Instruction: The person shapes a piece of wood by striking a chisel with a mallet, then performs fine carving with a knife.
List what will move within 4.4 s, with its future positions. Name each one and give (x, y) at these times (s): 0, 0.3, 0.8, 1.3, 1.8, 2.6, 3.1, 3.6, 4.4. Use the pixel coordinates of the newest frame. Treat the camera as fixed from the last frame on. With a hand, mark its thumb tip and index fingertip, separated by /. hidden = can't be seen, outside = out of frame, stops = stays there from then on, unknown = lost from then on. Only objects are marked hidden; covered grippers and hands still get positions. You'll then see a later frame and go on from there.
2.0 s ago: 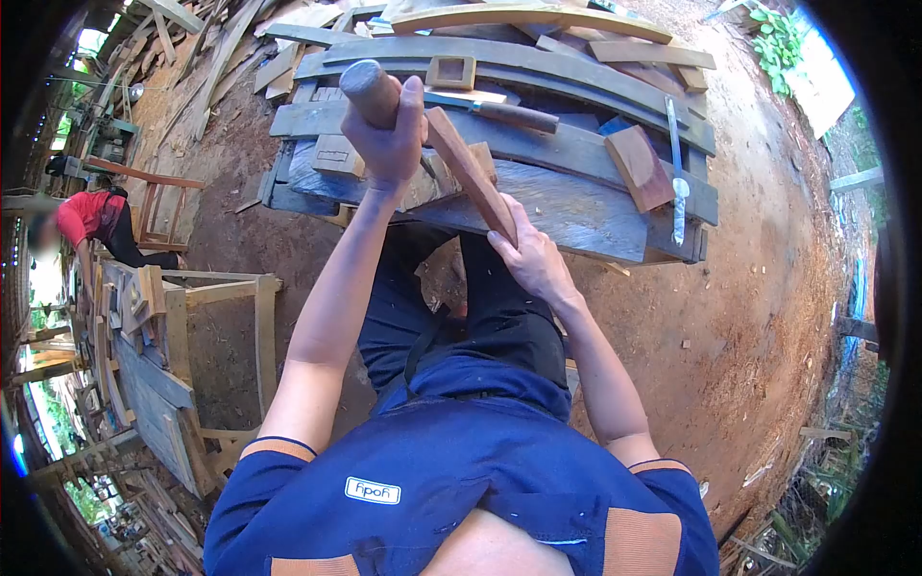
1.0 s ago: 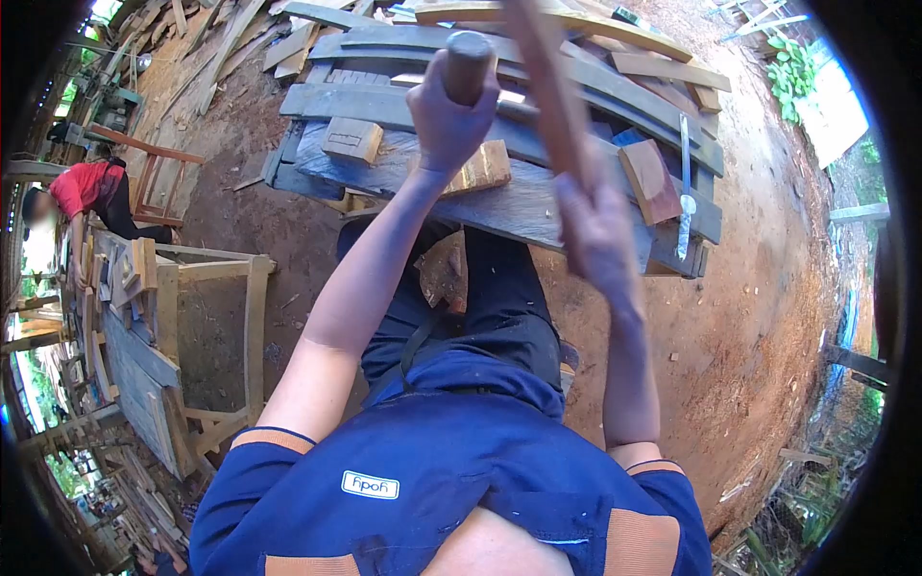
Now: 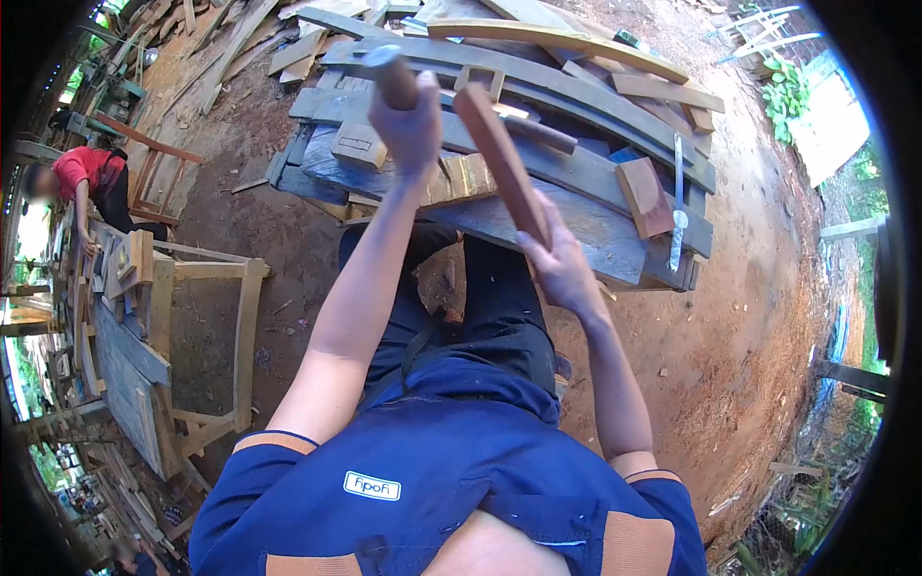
wooden-handled chisel: (405, 98) (345, 150) (360, 119) (399, 99) (480, 106) (386, 109) (368, 121) (398, 111) (510, 132)
curved wooden bar mallet: (506, 170) (487, 187) (486, 187) (486, 187) (656, 105) (498, 170) (492, 183) (490, 182) (721, 132)
left hand: (423, 78)/(416, 85) (334, 119)/(331, 131) (361, 78)/(362, 96) (428, 72)/(417, 79) (511, 105)/(494, 90) (403, 79)/(395, 88) (378, 85)/(369, 99) (426, 86)/(416, 94) (538, 131)/(523, 116)
right hand: (524, 233)/(540, 187) (505, 248)/(518, 209) (502, 248)/(516, 211) (501, 248)/(514, 211) (617, 147)/(626, 122) (516, 228)/(524, 193) (509, 239)/(520, 208) (509, 239)/(521, 208) (665, 205)/(672, 173)

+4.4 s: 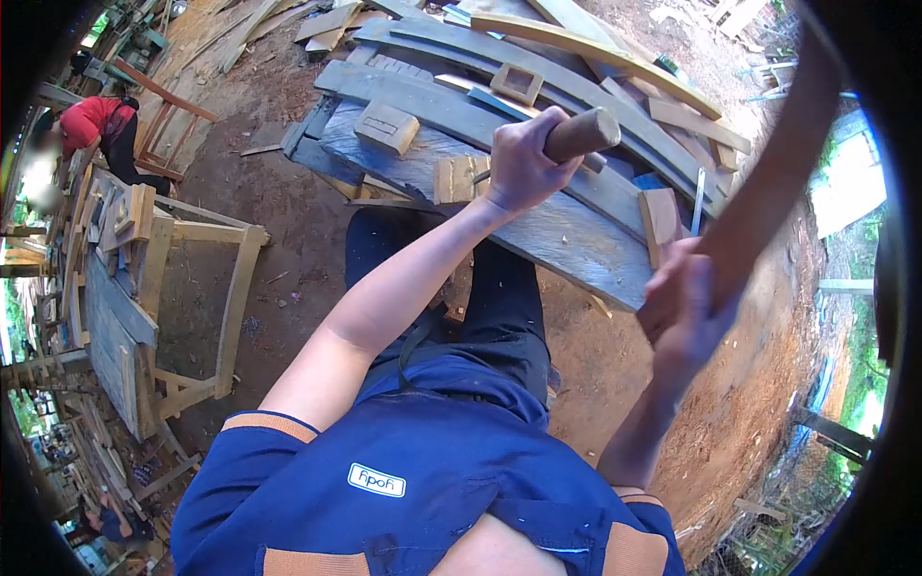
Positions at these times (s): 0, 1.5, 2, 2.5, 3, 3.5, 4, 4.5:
wooden-handled chisel: (552, 145) (382, 98) (435, 81) (450, 74) (460, 80) (476, 78) (524, 103) (455, 101)
curved wooden bar mallet: (764, 194) (514, 185) (514, 184) (513, 183) (514, 184) (518, 183) (592, 93) (558, 144)
left hand: (580, 149)/(569, 132) (390, 64)/(378, 77) (464, 57)/(452, 63) (480, 58)/(469, 62) (484, 62)/(477, 69) (504, 67)/(493, 69) (552, 103)/(536, 95) (482, 82)/(472, 87)
right hand: (698, 254)/(708, 222) (522, 247)/(540, 213) (521, 250)/(539, 216) (522, 251)/(539, 216) (523, 247)/(542, 213) (524, 246)/(541, 212) (615, 170)/(643, 111) (555, 211)/(577, 165)

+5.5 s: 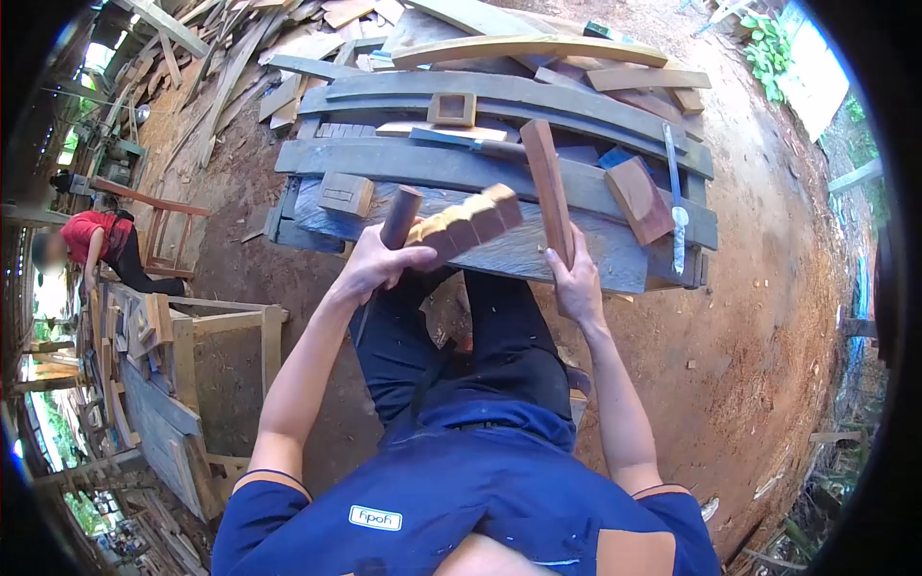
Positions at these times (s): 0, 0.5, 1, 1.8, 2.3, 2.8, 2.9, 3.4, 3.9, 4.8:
wooden-handled chisel: (389, 242) (390, 289) (382, 268) (370, 237) (327, 168) (329, 181) (334, 184) (348, 188) (359, 161) (395, 147)
curved wooden bar mallet: (550, 199) (555, 198) (581, 202) (584, 207) (583, 209) (580, 212) (581, 211) (580, 211) (573, 203) (437, 126)
grooved wooden workpiece: (465, 225) (462, 297) (324, 264) (449, 218) stops
left hand: (431, 260)/(423, 232) (426, 321)/(424, 281) (295, 304)/(318, 301) (408, 239)/(388, 214) (291, 118)/(277, 127) (290, 140)/(290, 157) (285, 151)/(290, 166) (309, 144)/(303, 158) (369, 121)/(340, 127) (426, 124)/(403, 121)
right hand: (553, 250)/(568, 220) (551, 249)/(565, 225) (576, 237)/(571, 235) (577, 238)/(572, 236) (576, 237)/(572, 240) (572, 239)/(570, 236) (572, 239)/(570, 235) (572, 238)/(570, 239) (564, 238)/(573, 224) (503, 222)/(501, 131)

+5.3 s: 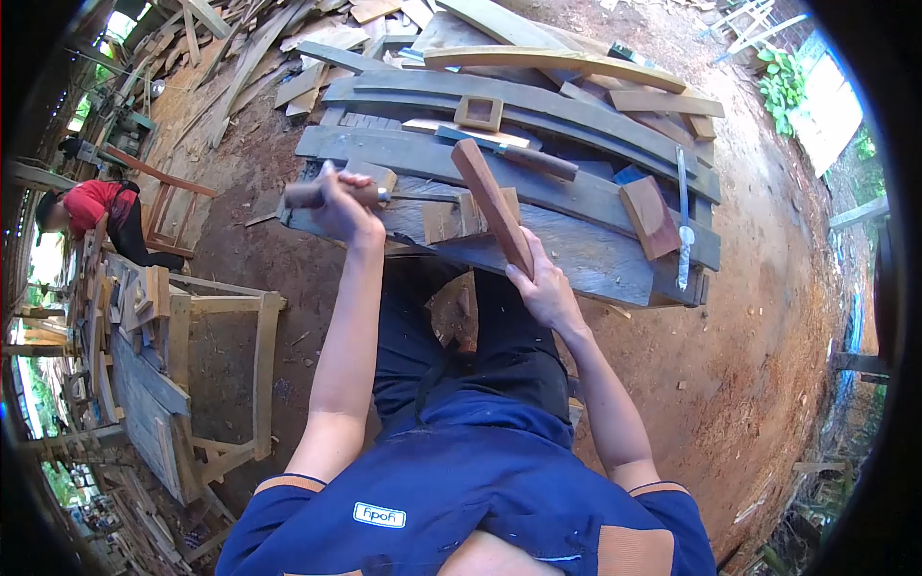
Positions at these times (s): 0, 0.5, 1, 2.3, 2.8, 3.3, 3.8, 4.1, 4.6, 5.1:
wooden-handled chisel: (360, 196) (363, 169) (373, 166) (405, 180) (337, 197) (413, 239) (400, 231) (417, 228) (360, 137) (398, 143)
curved wooden bar mallet: (494, 207) (496, 206) (497, 205) (485, 118) (487, 193) (508, 194) (514, 215) stops
left hand: (329, 163)/(329, 176) (337, 129)/(335, 146) (360, 125)/(360, 144) (425, 144)/(415, 157) (371, 171)/(358, 173) (433, 236)/(445, 205) (420, 237)/(442, 200) (448, 240)/(448, 192) (366, 90)/(361, 108) (386, 92)/(389, 114)

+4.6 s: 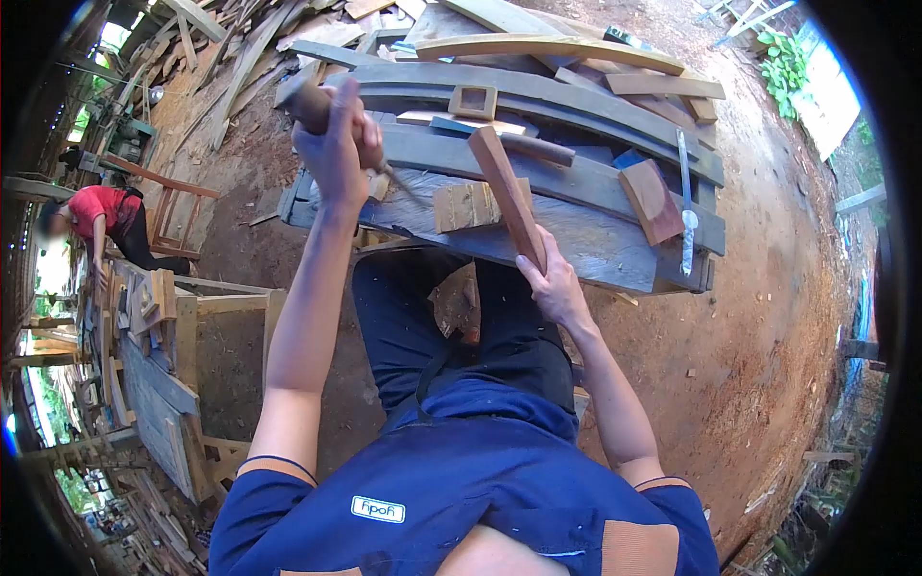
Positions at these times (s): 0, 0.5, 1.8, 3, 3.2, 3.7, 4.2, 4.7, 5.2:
wooden-handled chisel: (346, 132) (387, 135) (393, 132) (420, 129) (404, 130) (383, 139) (369, 193) (358, 160) (382, 159)
curved wooden bar mallet: (509, 199) (510, 199) (510, 196) (553, 98) (449, 103) (509, 172) (514, 207) stops
left hand: (348, 85)/(345, 104) (371, 86)/(376, 108) (384, 83)/(386, 106) (447, 103)/(431, 103) (436, 97)/(419, 100) (403, 104)/(388, 114) (340, 171)/(348, 180) (331, 119)/(330, 134) (362, 110)/(357, 125)
right hand: (522, 259)/(535, 224) (522, 259)/(534, 227) (521, 259)/(534, 229) (539, 181)/(567, 80) (531, 205)/(532, 116) (527, 245)/(537, 197) (530, 270)/(540, 237) stops

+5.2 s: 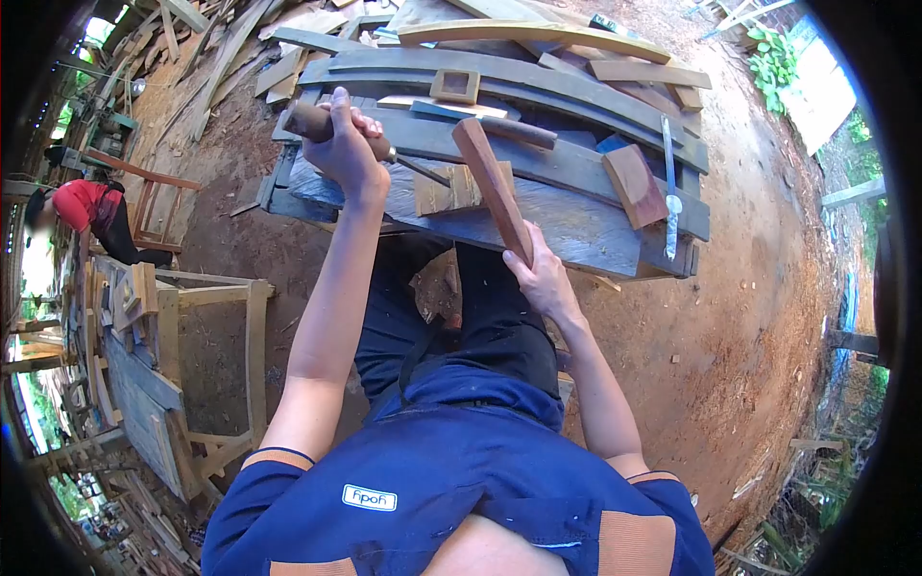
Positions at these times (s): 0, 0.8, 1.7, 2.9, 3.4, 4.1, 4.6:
wooden-handled chisel: (360, 140) (503, 179) (645, 223) (616, 224) stops
curved wooden bar mallet: (494, 190) (595, 173) (592, 182) stops
grooved wooden workpiece: (460, 189) (460, 189) (460, 189) (441, 181) (438, 183) (438, 183) hidden
white-handled saw knife: (670, 186) (670, 186) (683, 195) (452, 221) (432, 196) (451, 219) (440, 204)
left hand: (341, 92)/(336, 107) (541, 206)/(541, 197) (650, 240)/(666, 240) (444, 215)/(415, 180) stops
right hand: (509, 253)/(522, 218) (590, 217)/(619, 198) (677, 227)/(680, 219) (483, 266)/(487, 247) (458, 231)/(473, 232) (482, 258)/(494, 257) (470, 243)/(482, 242)

